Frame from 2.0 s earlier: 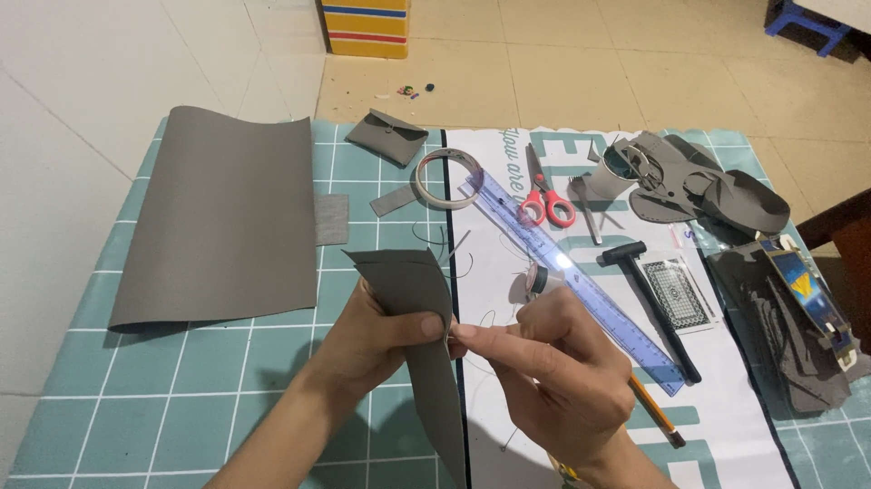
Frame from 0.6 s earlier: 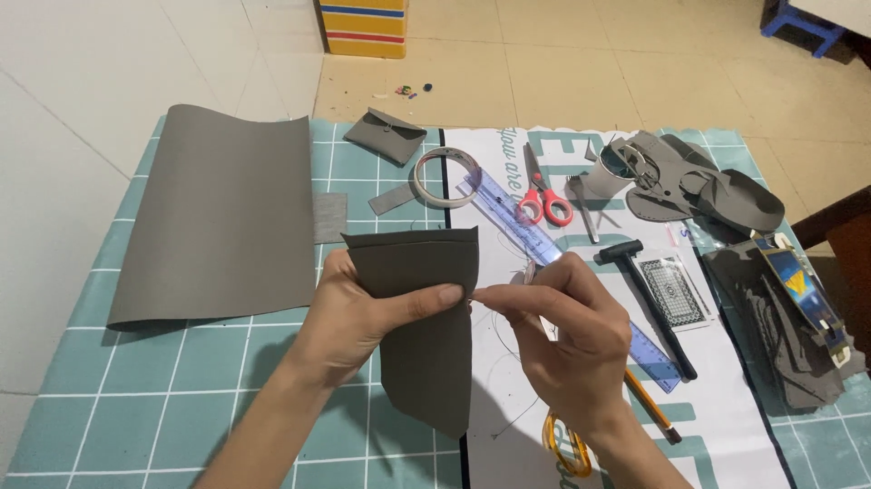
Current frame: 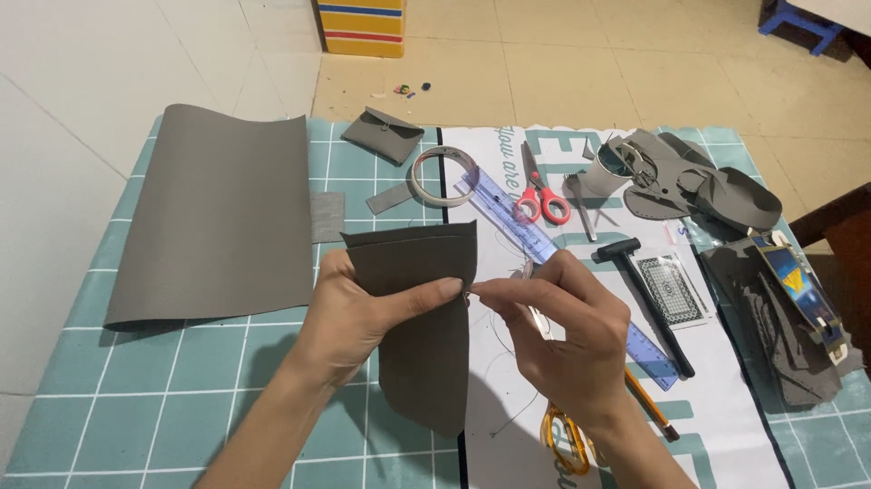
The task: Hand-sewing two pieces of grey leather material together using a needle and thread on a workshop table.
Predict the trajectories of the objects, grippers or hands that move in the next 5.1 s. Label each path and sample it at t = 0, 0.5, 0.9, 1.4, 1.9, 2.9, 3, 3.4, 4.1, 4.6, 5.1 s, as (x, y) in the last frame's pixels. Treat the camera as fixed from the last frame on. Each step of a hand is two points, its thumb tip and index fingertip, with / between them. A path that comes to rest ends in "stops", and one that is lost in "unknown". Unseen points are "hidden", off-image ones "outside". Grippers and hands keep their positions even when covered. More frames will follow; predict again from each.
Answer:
grey leather pouch pieces: (421, 319) (415, 319) (420, 319) (421, 323) (423, 324) (417, 305) (420, 305) (423, 304) (440, 315) (390, 267) (341, 235)
sewing needle with thread: (468, 292) (469, 291) (472, 292) (472, 292) (470, 286) (461, 279) (463, 282) (479, 278) (494, 289) (457, 310) (411, 361)
left hand: (451, 286)/(432, 271) (446, 285)/(412, 268) (452, 283)/(411, 275) (456, 283)/(445, 280) (454, 286)/(437, 286) (453, 275)/(426, 284) (462, 275)/(434, 284) (461, 274)/(433, 283) (479, 288)/(452, 289) (425, 249)/(406, 255) (368, 213)/(348, 230)
right hand: (491, 288)/(481, 284) (485, 294)/(476, 288) (487, 287)/(479, 291) (490, 289)/(479, 293) (467, 293)/(473, 282) (468, 283)/(465, 277) (474, 280)/(468, 280) (490, 273)/(486, 276) (528, 252)/(513, 257) (511, 290)/(506, 298) (450, 409)/(447, 417)

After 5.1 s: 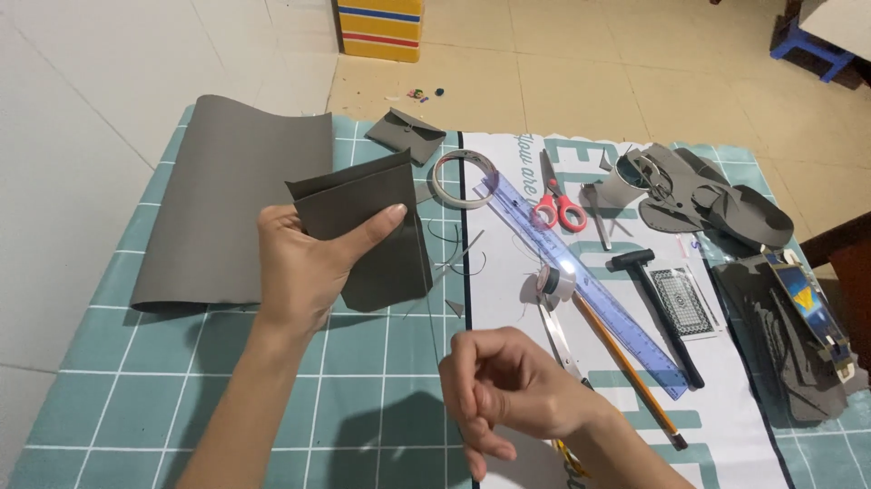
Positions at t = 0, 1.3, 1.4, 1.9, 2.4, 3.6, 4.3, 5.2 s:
grey leather pouch pieces: (372, 231) (377, 240) (406, 263) (442, 297) (448, 298) (460, 285) (460, 302) (458, 326)
sewing needle with thread: (438, 356) hidden hidden (491, 280) hidden hidden hidden (479, 300)
left hand: (400, 211)/(378, 226) (405, 220)/(387, 212) (437, 236)/(361, 247) (479, 275)/(465, 263) (477, 262)/(459, 285) (444, 256)/(449, 255) (458, 282)/(454, 281) (473, 311)/(459, 308)
right hand: (477, 404)/(471, 412) (516, 313)/(504, 313) (543, 276)/(503, 270) (496, 276)/(489, 283) (499, 276)/(491, 281) (507, 272)/(506, 279) (503, 278)/(499, 280) (483, 314)/(484, 295)

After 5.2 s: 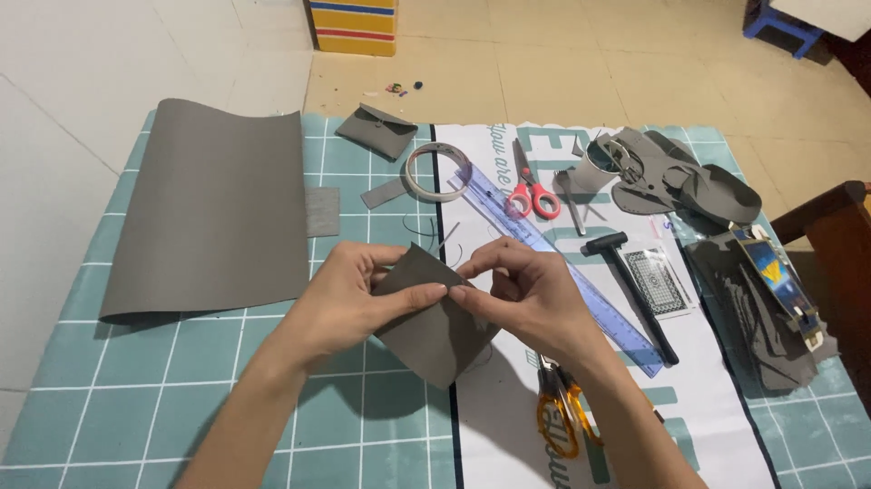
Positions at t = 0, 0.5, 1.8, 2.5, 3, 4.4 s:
sewing needle with thread: (453, 288) (453, 277) (454, 272) (456, 269) (455, 269) (448, 269)
right hand: (457, 302)/(458, 282) (455, 290)/(456, 275) (465, 276)/(458, 266) (466, 273)/(462, 267) (467, 273)/(461, 266) (458, 274)/(456, 264)

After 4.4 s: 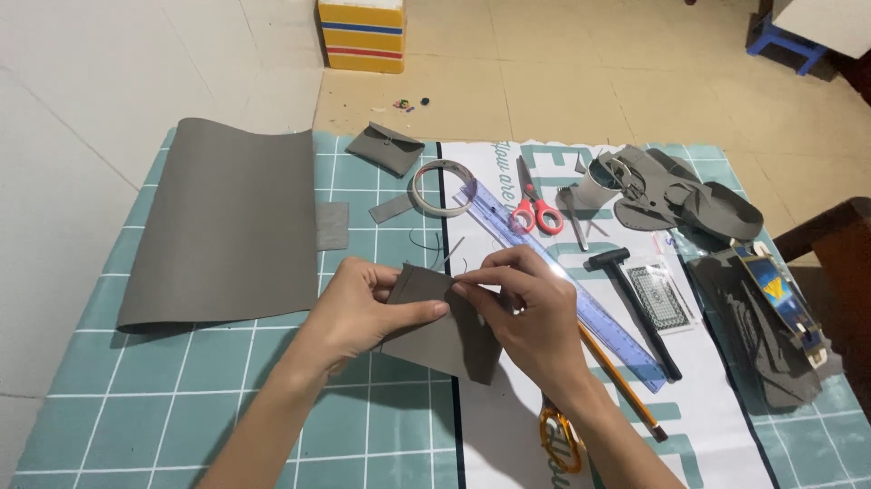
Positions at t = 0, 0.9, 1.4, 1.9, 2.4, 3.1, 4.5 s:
left hand: (448, 316)/(435, 299) (442, 314)/(431, 297) (443, 306)/(436, 301) (443, 305)/(435, 306) (440, 304)/(424, 312) (445, 304)/(423, 318) (441, 308)/(433, 313)

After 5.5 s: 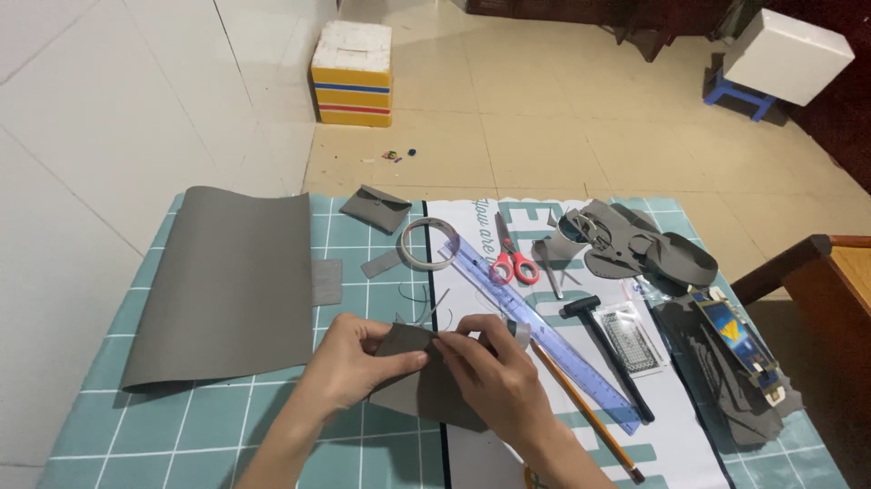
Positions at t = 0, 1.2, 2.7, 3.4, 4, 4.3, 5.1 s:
grey leather pouch pieces: (422, 378) (430, 380) (439, 384) (437, 379) (435, 378) (442, 372) (428, 346)
sewing needle with thread: (435, 336) (444, 335) (450, 338) (450, 336) (449, 336) (477, 313) (623, 339)
left hand: (429, 354)/(419, 362) (437, 356)/(430, 363) (439, 361)/(437, 362) (444, 359)/(438, 359) (443, 360)/(438, 357) (440, 356)/(436, 353) (427, 333)/(425, 322)
right hand: (445, 347)/(445, 336) (453, 339)/(454, 331) (457, 341)/(459, 337) (458, 341)/(459, 334) (458, 341)/(458, 336) (478, 329)/(475, 302) (640, 327)/(645, 337)

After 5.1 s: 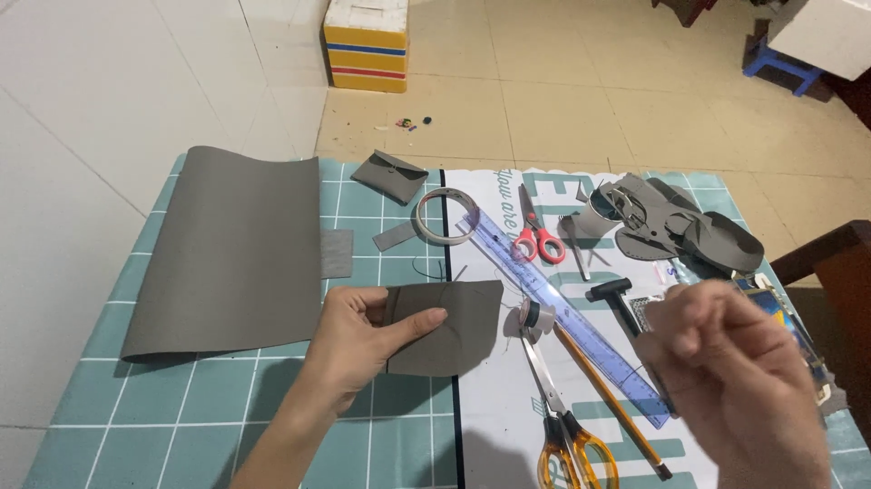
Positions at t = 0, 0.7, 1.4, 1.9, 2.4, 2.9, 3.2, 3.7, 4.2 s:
grey leather pouch pieces: (441, 329) (438, 306) (447, 321) (450, 343) (439, 332) (429, 330) (434, 325) (421, 318) (423, 337)
sewing needle with thread: (667, 333) (632, 436) (550, 338) (637, 289) (748, 228) (651, 277) (641, 270) stops
left hand: (440, 315)/(437, 302) (433, 289)/(427, 278) (428, 340)/(437, 306) (447, 328)/(445, 319) (426, 317)/(421, 307) (422, 314)/(421, 307) (419, 311)/(419, 301) (406, 310)/(401, 287) (407, 305)/(411, 332)
right hand: (689, 320)/(695, 332) (669, 441)/(646, 472) (592, 354)/(555, 343) (610, 302)/(630, 281) (723, 229)/(745, 220) (778, 215)/(792, 214) (769, 215)/(775, 213) (792, 228)/(796, 222) (799, 234)/(806, 228)

